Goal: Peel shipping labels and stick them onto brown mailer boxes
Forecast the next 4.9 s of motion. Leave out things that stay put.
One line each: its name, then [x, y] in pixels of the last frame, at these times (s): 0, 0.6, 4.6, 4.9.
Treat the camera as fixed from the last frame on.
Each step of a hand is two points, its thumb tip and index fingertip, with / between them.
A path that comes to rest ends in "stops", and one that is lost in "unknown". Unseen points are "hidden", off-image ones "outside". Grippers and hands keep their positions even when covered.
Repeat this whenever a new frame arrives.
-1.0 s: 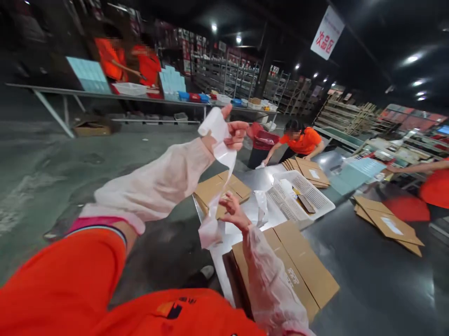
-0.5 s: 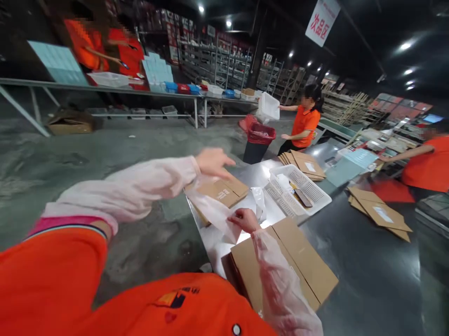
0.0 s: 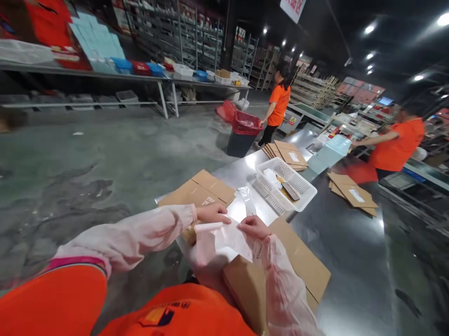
long white backing paper strip: [219, 243] [188, 216] hidden hidden
white shipping label: hidden [235, 222] [241, 230] [220, 217]
left hand: [229, 223]/[218, 219] [196, 195]/[193, 192] [232, 227]/[228, 225] [211, 217]/[217, 212]
right hand: [236, 225]/[240, 230] [243, 205]/[246, 206] unknown

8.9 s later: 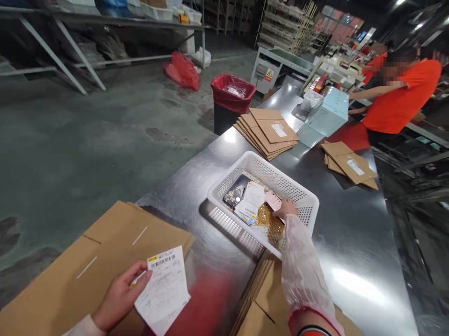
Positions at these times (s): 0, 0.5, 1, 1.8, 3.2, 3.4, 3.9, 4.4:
white shipping label: [166, 287] [163, 289] [163, 281] [165, 283] outside outside stops
smartphone: [275, 203] [291, 196] [277, 200] [277, 200] [276, 214] stops
left hand: [155, 269]/[151, 274] [153, 271]/[148, 275] [156, 264]/[153, 267] [152, 264]/[152, 266] outside outside stops
right hand: [274, 215]/[280, 201] [288, 207]/[296, 192] [274, 208]/[274, 210] [279, 210]/[276, 206] outside outside outside outside

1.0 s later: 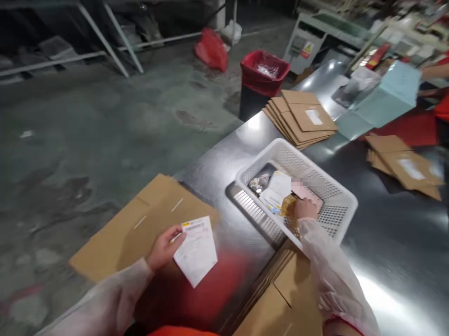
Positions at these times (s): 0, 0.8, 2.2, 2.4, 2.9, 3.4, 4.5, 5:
white shipping label: [196, 248] [196, 251] outside outside stops
smartphone: [307, 195] [306, 196] [304, 210] stops
left hand: [191, 233]/[188, 235] [188, 232]/[187, 234] outside outside stops
right hand: [301, 203]/[300, 205] [306, 206]/[302, 201] outside outside outside outside outside outside

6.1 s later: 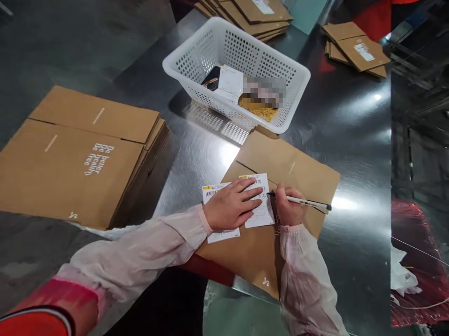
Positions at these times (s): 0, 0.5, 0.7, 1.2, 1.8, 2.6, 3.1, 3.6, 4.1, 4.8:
white shipping label: [220, 213] [220, 213] [220, 213] [220, 213] [220, 213] [212, 213] [253, 192] [255, 198] stops
black and white pen: [300, 201] [300, 200] [300, 200] [302, 200] [299, 216] [294, 239] [298, 251] [294, 194] [292, 207] [291, 203]
left hand: [253, 212]/[261, 204] [253, 212]/[261, 204] [253, 212]/[261, 204] [253, 212]/[261, 204] [238, 191]/[250, 191] [222, 223]/[228, 205] [261, 211]/[270, 199] [252, 214]/[262, 203] stops

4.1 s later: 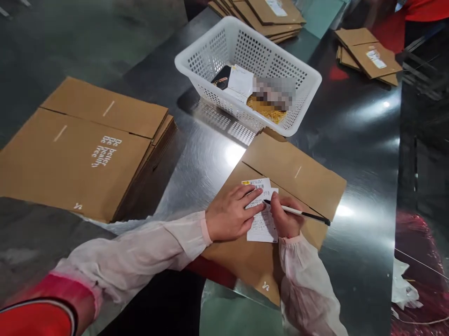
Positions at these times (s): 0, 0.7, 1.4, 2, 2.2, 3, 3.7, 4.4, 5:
black and white pen: [297, 212] [295, 208] [294, 208] [302, 210] [298, 207] [299, 204] [303, 208] stops
right hand: [272, 192]/[272, 209] [273, 191]/[275, 210] [272, 192]/[275, 210] [279, 190]/[281, 210] [277, 190]/[278, 209] [278, 190]/[280, 207] [281, 189]/[282, 208] stops

